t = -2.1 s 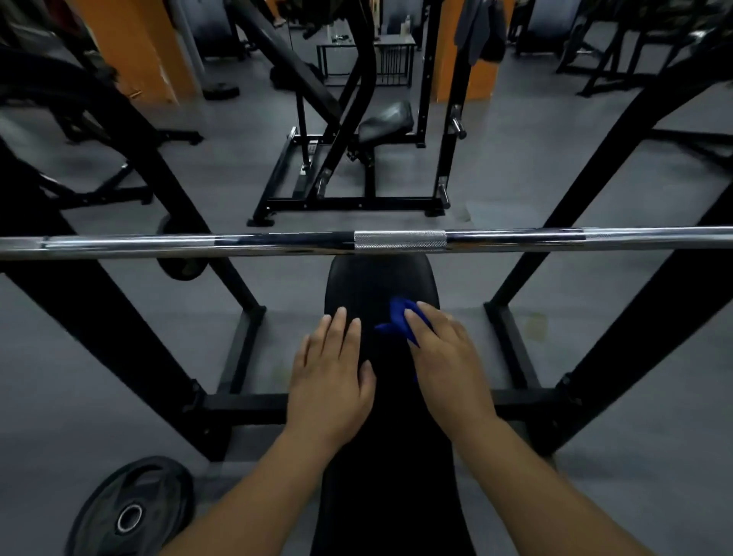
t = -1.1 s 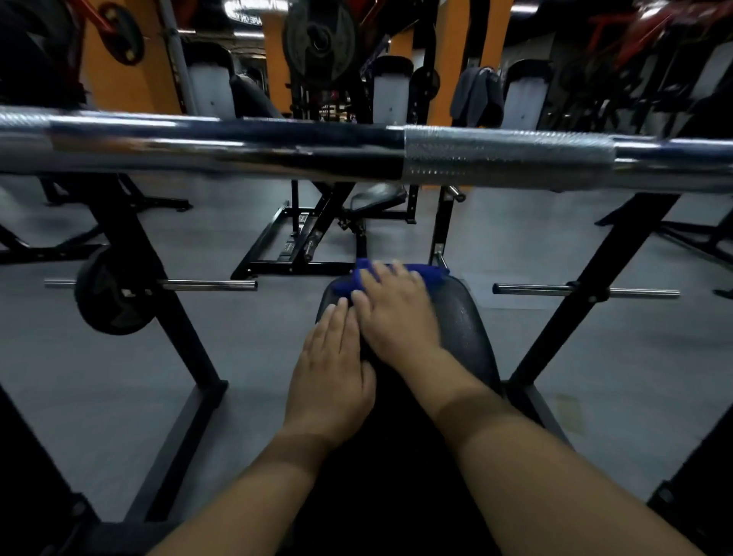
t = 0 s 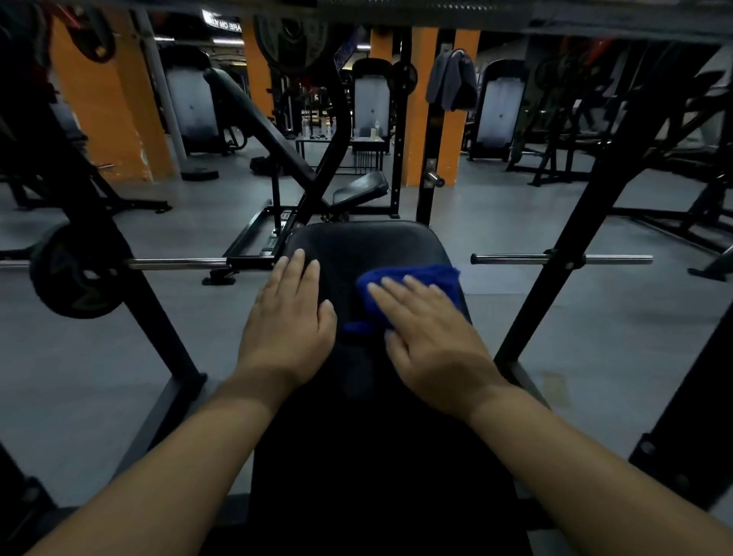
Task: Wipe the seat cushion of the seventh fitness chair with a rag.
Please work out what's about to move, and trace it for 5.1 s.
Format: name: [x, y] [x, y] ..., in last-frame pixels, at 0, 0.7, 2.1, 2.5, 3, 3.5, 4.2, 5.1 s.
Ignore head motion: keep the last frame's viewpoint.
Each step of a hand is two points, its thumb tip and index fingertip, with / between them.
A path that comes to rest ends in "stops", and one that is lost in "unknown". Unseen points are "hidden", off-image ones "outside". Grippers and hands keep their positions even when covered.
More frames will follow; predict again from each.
blue rag: [407, 292] [383, 313] [400, 344] [389, 355] [379, 361] [338, 362] [351, 380] [417, 396]
left hand: [327, 294]/[310, 251] [323, 293]/[311, 250] [307, 313]/[290, 293] [323, 355]/[318, 306] [377, 406]/[361, 358] [351, 417]/[335, 350] [367, 428]/[356, 360] [378, 445]/[398, 374]
right hand: [388, 329]/[373, 281] [360, 355]/[351, 314] [385, 388]/[366, 334] [372, 402]/[352, 339] [434, 374]/[431, 344] [445, 369]/[441, 343] [444, 372]/[441, 349] [433, 407]/[434, 357]

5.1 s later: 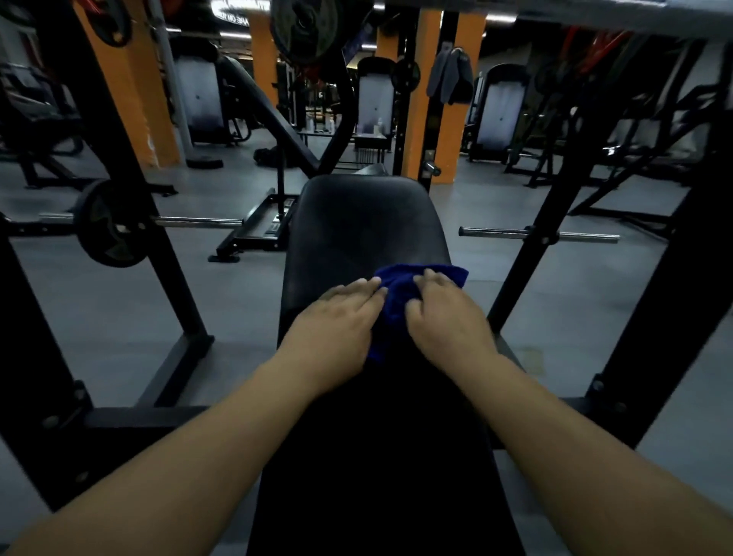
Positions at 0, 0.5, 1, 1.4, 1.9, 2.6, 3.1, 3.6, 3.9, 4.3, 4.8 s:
blue rag: [403, 295] [413, 304] [399, 371] [413, 394] [419, 355] [320, 310] [357, 392] [372, 385] [397, 411] [411, 411] [419, 415]
left hand: [372, 320]/[389, 271] [363, 337]/[368, 284] [345, 344]/[350, 302] [343, 342]/[348, 302] [343, 381]/[341, 335] [345, 327]/[333, 290] [381, 446]/[380, 390] [382, 437]/[371, 368] [391, 486]/[391, 382] [376, 461]/[379, 369] [337, 488]/[377, 413]
right hand: [414, 299]/[417, 270] [374, 333]/[385, 294] [388, 402]/[394, 362] [401, 416]/[399, 372] [403, 376]/[411, 318] [421, 392]/[409, 356] [429, 393]/[415, 361] [448, 374]/[438, 341] [403, 453]/[394, 396] [377, 477]/[386, 401] [413, 444]/[415, 401]

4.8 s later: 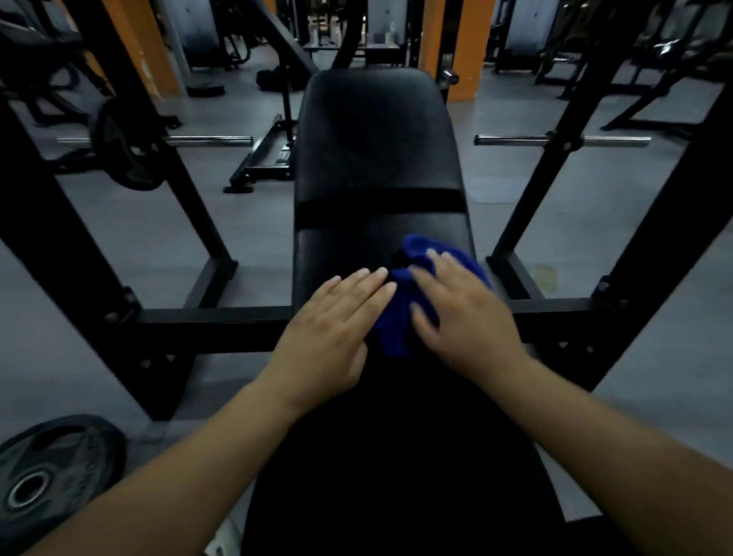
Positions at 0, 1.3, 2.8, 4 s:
blue rag: [421, 287] [419, 380] [405, 200] [394, 314]
left hand: [351, 337]/[383, 283] [352, 312]/[357, 273] [401, 210]/[395, 180] [378, 357]/[374, 324]
right hand: [415, 307]/[418, 278] [412, 432]/[385, 384] [406, 234]/[409, 195] [405, 361]/[406, 346]

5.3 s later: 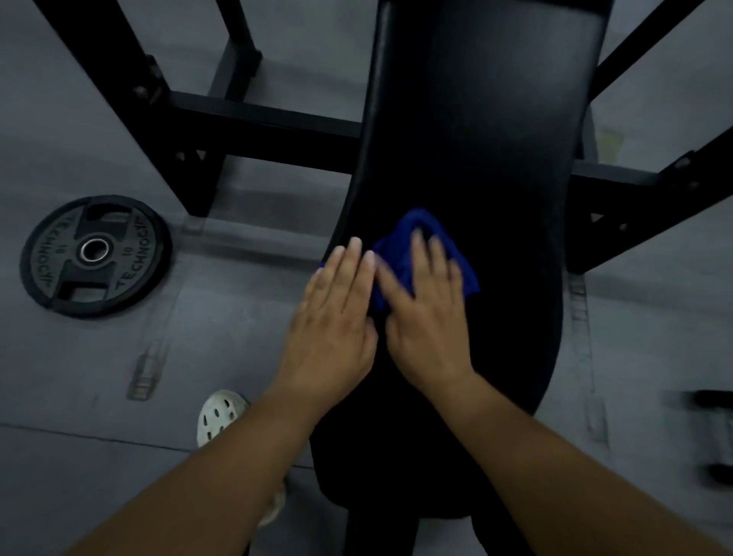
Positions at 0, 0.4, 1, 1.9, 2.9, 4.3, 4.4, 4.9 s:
blue rag: [415, 254] [462, 331] [523, 247] [367, 309] [443, 455] [521, 283] [594, 292] hidden
left hand: [364, 319]/[364, 254] [396, 324]/[398, 275] [399, 324]/[397, 275] [285, 403]/[300, 343] [345, 445]/[383, 395] [450, 335]/[444, 259] [481, 344]/[475, 239] unknown
right hand: [398, 306]/[383, 249] [442, 371]/[450, 315] [513, 256]/[534, 213] [346, 355]/[343, 307] [460, 473]/[440, 452] [542, 354]/[523, 280] [622, 395]/[598, 289] unknown

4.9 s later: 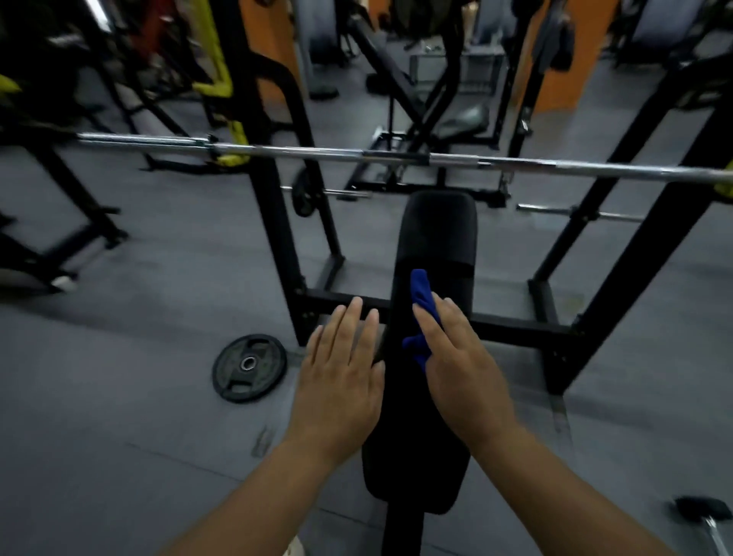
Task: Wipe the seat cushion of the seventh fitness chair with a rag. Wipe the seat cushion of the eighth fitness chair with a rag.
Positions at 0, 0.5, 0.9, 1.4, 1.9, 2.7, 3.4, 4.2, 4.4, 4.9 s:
blue rag: [420, 310] outside hidden hidden outside hidden hidden outside outside outside
right hand: [435, 357]/[422, 306] outside unknown

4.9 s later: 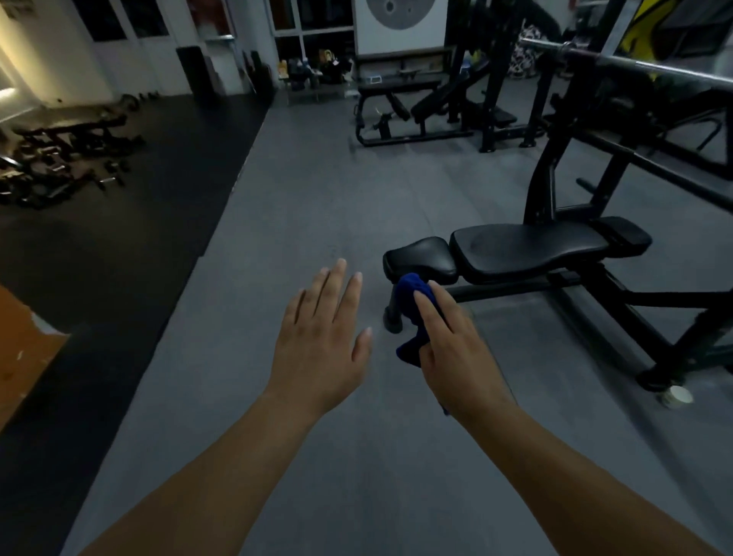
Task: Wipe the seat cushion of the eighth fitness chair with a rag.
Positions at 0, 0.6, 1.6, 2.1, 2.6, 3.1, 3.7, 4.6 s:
blue rag: [412, 315] [393, 219] [408, 214] [412, 244] [414, 255] [424, 257] [447, 203] [498, 234]
left hand: [365, 330]/[351, 275] [364, 206]/[369, 186] [393, 202]/[407, 198] [407, 228]/[420, 229] [412, 239]/[425, 242] [417, 235]/[430, 238] [437, 183]/[452, 184] [483, 218]/[495, 218]
right hand: [430, 342]/[423, 291] [393, 237]/[398, 209] [400, 222]/[413, 212] [399, 247]/[415, 243] [418, 248]/[428, 247] [425, 252]/[433, 250] [446, 208]/[458, 199] [500, 237]/[508, 233]

